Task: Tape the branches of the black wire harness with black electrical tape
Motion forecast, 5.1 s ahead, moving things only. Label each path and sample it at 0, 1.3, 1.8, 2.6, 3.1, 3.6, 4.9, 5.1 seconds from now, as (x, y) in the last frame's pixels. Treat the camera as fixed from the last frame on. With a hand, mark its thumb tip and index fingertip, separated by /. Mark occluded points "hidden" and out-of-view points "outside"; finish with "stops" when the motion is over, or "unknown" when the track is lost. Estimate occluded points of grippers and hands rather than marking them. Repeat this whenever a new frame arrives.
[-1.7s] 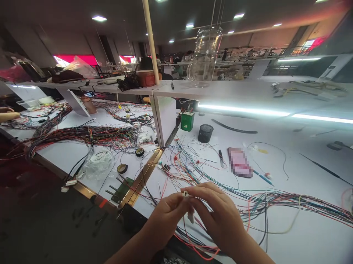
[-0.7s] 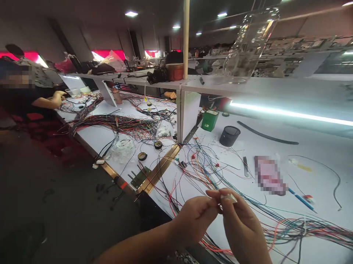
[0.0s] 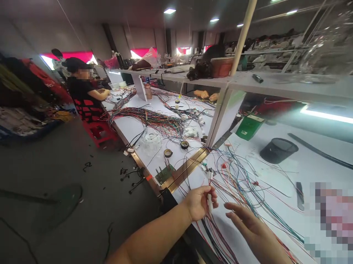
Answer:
black electrical tape roll: (168, 153) (235, 198) (272, 234) (272, 231) (271, 233) (267, 228) (266, 232) (262, 218)
wire harness with white connectors: (210, 192) (214, 188) (257, 214) (257, 209) (250, 206) (259, 213) (272, 254) (260, 232)
left hand: (210, 188)/(213, 190) (217, 190)/(219, 194) (268, 224)/(259, 222) (271, 222)/(259, 217) (272, 228)/(258, 221) (255, 212)/(253, 219) (275, 257)/(262, 258) (273, 243)/(258, 244)
right hand: (229, 212)/(226, 206) (247, 204)/(240, 203) (284, 259)/(279, 251) (290, 256)/(292, 255) (279, 248)/(281, 249) (285, 244)/(282, 248) (281, 230)/(268, 203) (274, 231)/(267, 212)

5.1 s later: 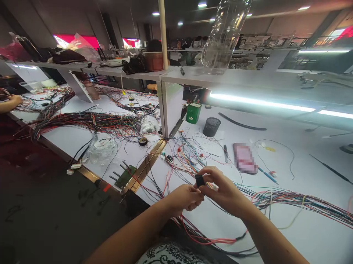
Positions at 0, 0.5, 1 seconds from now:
black electrical tape roll: (200, 181) (209, 192) (200, 193)
wire harness with white connectors: (200, 192) (198, 183) (191, 191)
left hand: (206, 195)/(200, 201) (196, 186)/(192, 188) (198, 187)/(193, 190)
right hand: (204, 187)/(199, 176) (218, 197)/(213, 195) (209, 199)/(210, 202)

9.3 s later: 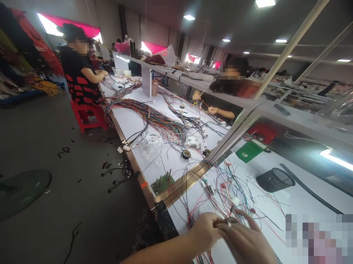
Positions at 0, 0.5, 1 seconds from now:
wire harness with white connectors: (225, 221) (228, 216) (222, 205)
left hand: (229, 228)/(227, 230) (233, 236)/(229, 226) (223, 210)/(223, 213)

